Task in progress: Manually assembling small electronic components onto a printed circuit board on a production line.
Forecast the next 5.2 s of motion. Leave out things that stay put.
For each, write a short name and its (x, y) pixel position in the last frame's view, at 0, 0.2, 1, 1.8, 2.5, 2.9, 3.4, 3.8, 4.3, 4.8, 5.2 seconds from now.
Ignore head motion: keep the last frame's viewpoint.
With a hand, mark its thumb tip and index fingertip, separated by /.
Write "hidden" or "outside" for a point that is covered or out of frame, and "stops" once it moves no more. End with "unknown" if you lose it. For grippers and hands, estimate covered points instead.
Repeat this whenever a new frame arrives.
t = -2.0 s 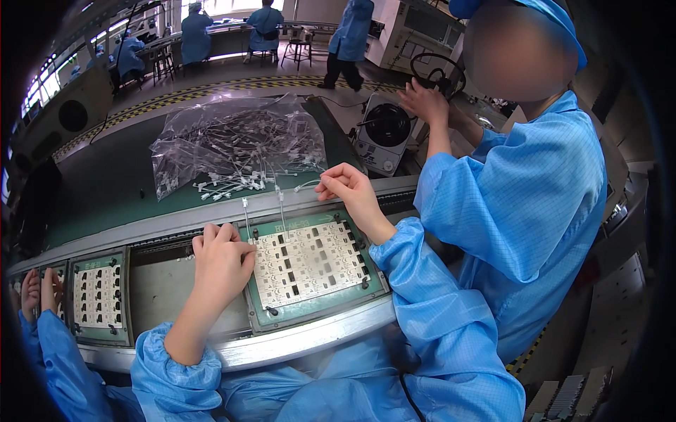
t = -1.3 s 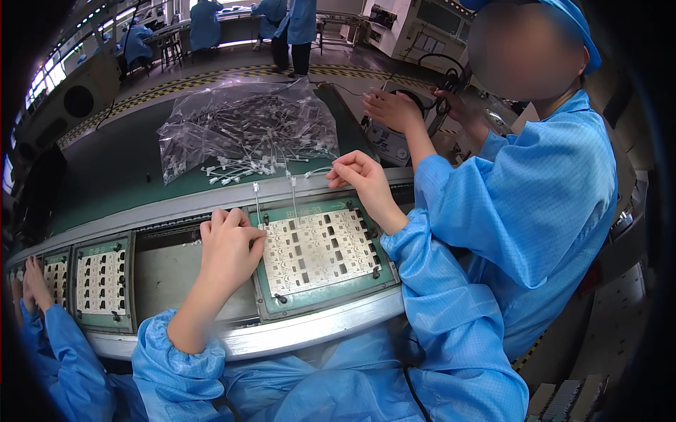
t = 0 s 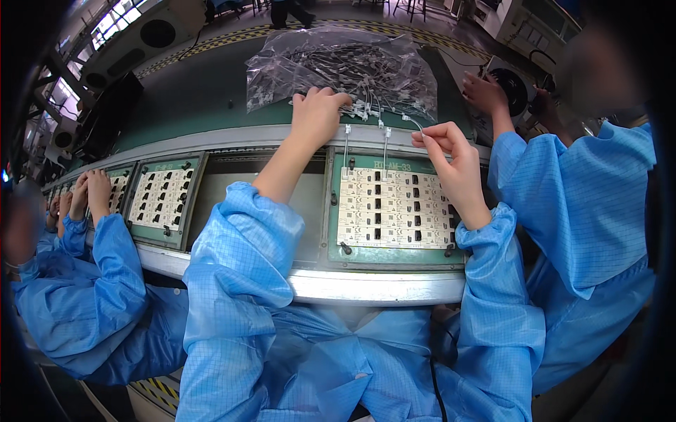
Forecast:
short white wire with connectors: (415, 123) (419, 121) (436, 142) (450, 156) (418, 155) (419, 156) (424, 152) stops
short white wire with connectors: hidden hidden (337, 103) (359, 110) (346, 147) (342, 126) (340, 114) (345, 115) (342, 110) (340, 148) (339, 153)
short white wire with connectors: hidden hidden hidden hidden hidden hidden hidden (392, 112) (410, 104) (387, 147) (389, 150)
left hand: (338, 113)/(344, 105) (322, 106)/(331, 98) (334, 100)/(337, 92) (342, 99)/(338, 90) (342, 112)/(346, 111) (345, 125)/(354, 115) (329, 110)/(334, 104) (336, 123)/(339, 119) (327, 129)/(329, 121) (337, 184)/(341, 183) (330, 187)/(332, 187)
right hand: (427, 138)/(424, 135) (428, 136)/(427, 134) (445, 152)/(446, 149) (469, 148)/(466, 148) (426, 182)/(428, 180) (425, 182)/(426, 179) (433, 167)/(427, 161) (399, 112)/(391, 108) (414, 90)/(413, 85) (407, 166)/(405, 158) (416, 168)/(412, 158)

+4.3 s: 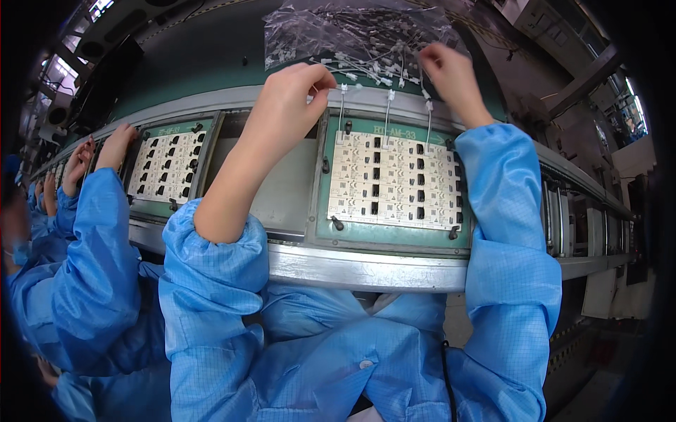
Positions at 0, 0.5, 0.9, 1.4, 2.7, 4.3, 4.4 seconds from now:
short white wire with connectors: (341, 73) (336, 113) (335, 119) (333, 125) hidden hidden hidden
short white wire with connectors: (420, 72) (390, 115) (393, 119) (395, 118) (373, 122) hidden hidden
short white wire with connectors: hidden hidden hidden hidden (357, 66) (350, 105) (353, 104)
left hand: (323, 92)/(327, 84) (333, 152)/(337, 151) (326, 155)/(327, 155) (330, 174)/(330, 165) (362, 55)/(354, 48) (382, 165)/(376, 157) (383, 164)/(377, 155)
right hand: (425, 57)/(424, 52) (411, 137)/(409, 127) (421, 139)/(417, 128) (415, 146)/(413, 134) (389, 156)/(392, 153) (411, 73)/(401, 58) (417, 73)/(408, 57)

